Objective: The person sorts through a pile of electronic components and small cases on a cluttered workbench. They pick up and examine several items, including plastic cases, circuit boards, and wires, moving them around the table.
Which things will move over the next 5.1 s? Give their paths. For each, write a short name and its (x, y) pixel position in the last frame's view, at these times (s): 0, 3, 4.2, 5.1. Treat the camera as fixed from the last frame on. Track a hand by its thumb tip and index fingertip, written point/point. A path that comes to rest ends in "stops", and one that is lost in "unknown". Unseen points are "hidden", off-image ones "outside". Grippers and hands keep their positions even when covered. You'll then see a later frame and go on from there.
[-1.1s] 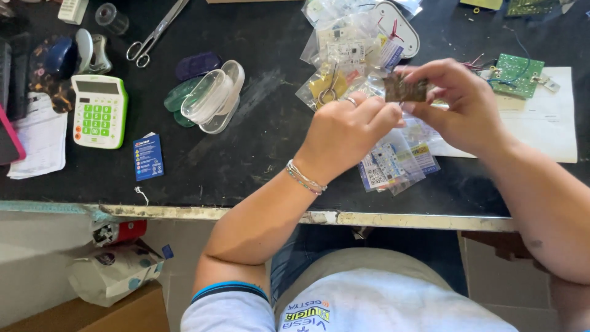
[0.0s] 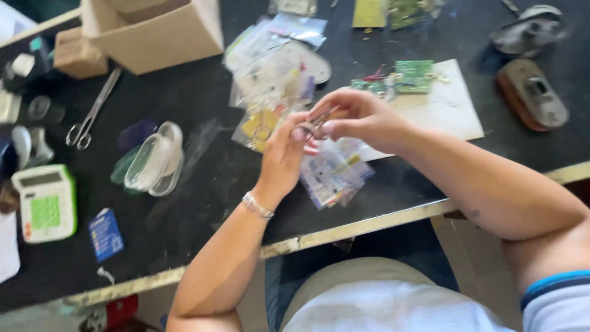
dark green-brown circuit board with blue wire: (314, 125) (364, 49) stops
yellow-backed white circuit board with blue wires: (408, 12) (419, 16) (396, 31) (400, 20)
left hand: (301, 128)/(314, 114) (324, 136)/(316, 109) (337, 151)/(325, 108) (338, 177)/(340, 173)
right hand: (322, 133)/(310, 110) (399, 60)/outside (388, 67)/outside (403, 41)/(420, 5)

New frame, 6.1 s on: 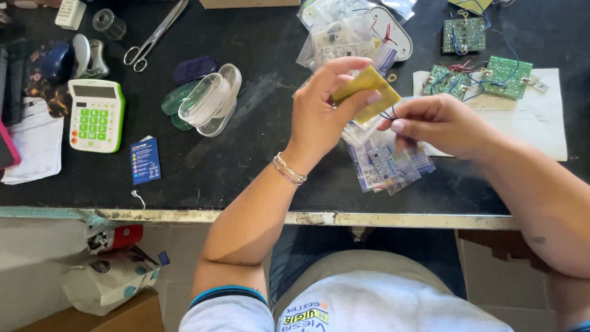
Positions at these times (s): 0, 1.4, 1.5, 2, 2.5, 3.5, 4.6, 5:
yellow-backed white circuit board with blue wires: (366, 95) (314, 58) (328, 62) (378, 111) (454, 54) outside outside outside
yellow-backed white circuit board with coiled brown and white wires: (471, 5) (471, 5) (471, 5) (471, 5) (471, 5) (471, 5) (384, 84) (367, 89)
left hand: (372, 93)/(363, 64) (321, 50)/(309, 40) (331, 56)/(318, 44) (379, 117)/(373, 97) (389, 111)/(386, 63) (384, 104)/(386, 69) (385, 80)/(379, 56) (363, 73)/(358, 54)
right hand: (394, 125)/(379, 128) (402, 141)/(374, 131) (404, 147)/(374, 139) (392, 144)/(373, 144) outside/(583, 14) (522, 13)/outside (426, 81)/(416, 90) (418, 112)/(397, 115)

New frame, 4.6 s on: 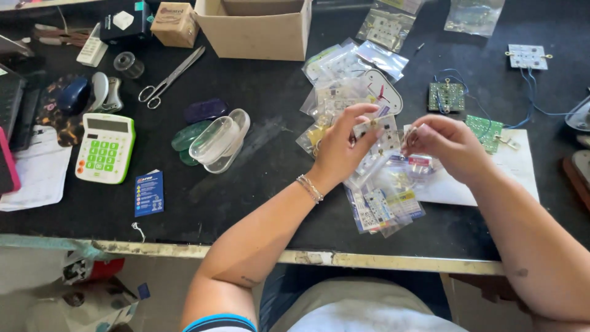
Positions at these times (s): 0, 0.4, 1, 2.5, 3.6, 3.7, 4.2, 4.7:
yellow-backed white circuit board with blue wires: (527, 57) (527, 57) (527, 57) (527, 57) (468, 60) (463, 60) (384, 192) (377, 189)
yellow-backed white circuit board with coiled brown and white wires: (378, 136) (364, 139) (507, 33) (443, 100) stops
left hand: (379, 132)/(374, 111) (360, 125)/(356, 109) (360, 130)/(355, 109) (362, 134)/(358, 118) (384, 149)/(387, 130) (387, 149)/(390, 126) (387, 171)/(380, 190) (389, 165)/(400, 155)
right hand: (414, 133)/(406, 140) (408, 160)/(389, 161) (533, 59)/(525, 60) (533, 90)/(544, 94) outside/(582, 53) (513, 70)/(521, 75) (405, 173)/(405, 149) (392, 156)/(390, 150)

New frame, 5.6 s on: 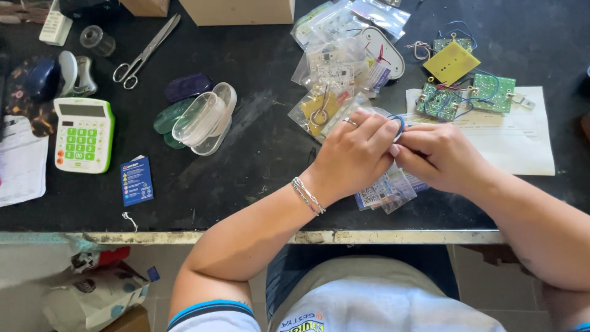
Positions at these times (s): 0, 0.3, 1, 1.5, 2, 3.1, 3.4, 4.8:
yellow-backed white circuit board with blue wires: hidden hidden hidden (380, 168) (368, 157) (375, 142) (376, 143) (384, 152)
left hand: (391, 145)/(396, 122) (390, 134)/(391, 110) (394, 134)/(392, 124) (390, 134)/(390, 120) (382, 124)/(392, 109) (386, 115)/(379, 109) (386, 120)/(379, 118) (391, 131)/(395, 109)
right hand: (394, 147)/(410, 160) (406, 120)/(408, 143) (401, 122)/(397, 126) (400, 129)/(396, 124) (401, 129)/(400, 124) (393, 140)/(400, 127) (395, 141)/(401, 128) (398, 137)/(404, 113)

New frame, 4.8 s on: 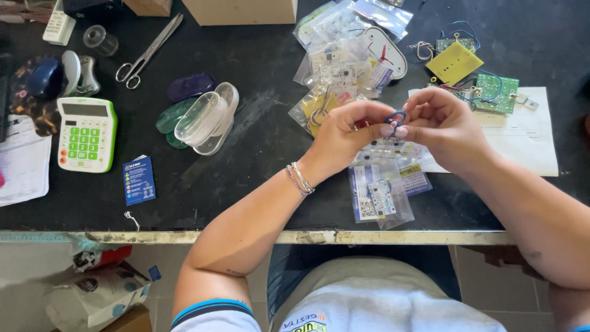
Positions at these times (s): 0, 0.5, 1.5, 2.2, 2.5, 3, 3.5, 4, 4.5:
yellow-backed white circuit board with blue wires: (385, 150) (377, 147) (400, 119) (542, 11) (547, 13) (547, 12) (543, 12) (528, 14) (539, 15)
left hand: (392, 129)/(397, 107) (392, 122)/(382, 90) (393, 132)/(388, 99) (381, 113)/(375, 92) (377, 107)/(373, 92) stops
right hand: (399, 136)/(405, 111) (390, 137)/(391, 120) (412, 106)/(402, 105) (564, 14)/(559, 16) (565, 21)/(566, 18) (554, 28)/(539, 20) (528, 37)/(525, 25) (498, 40)/(506, 27) (484, 72)/(463, 49)

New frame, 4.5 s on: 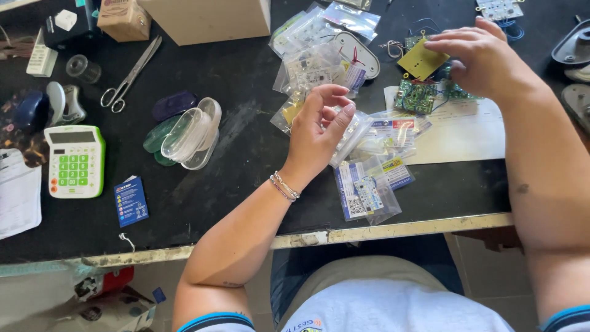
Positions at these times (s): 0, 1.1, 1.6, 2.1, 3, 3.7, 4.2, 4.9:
dark green-brown circuit board with blue wire: (418, 43) (418, 43) (418, 43) (418, 43) (418, 43) (401, 65) (377, 114) (358, 100)
yellow-backed white circuit board with coiled brown and white wires: (422, 59) (555, 14) (528, 4) (509, 4) stops
left hand: (352, 109)/(346, 93) (355, 112)/(349, 96) (354, 109)/(348, 93) (352, 109)/(346, 94) (350, 112)/(345, 97) (360, 114)/(356, 90) (370, 127)/(365, 114) (348, 107)/(348, 96)
right hand: (453, 66)/(430, 46) (570, 2)/outside (525, 6)/outside (511, 10)/(521, 7) (433, 75)/(433, 33) (418, 89)/(429, 34) (392, 108)/(383, 86) (416, 85)/(411, 82)

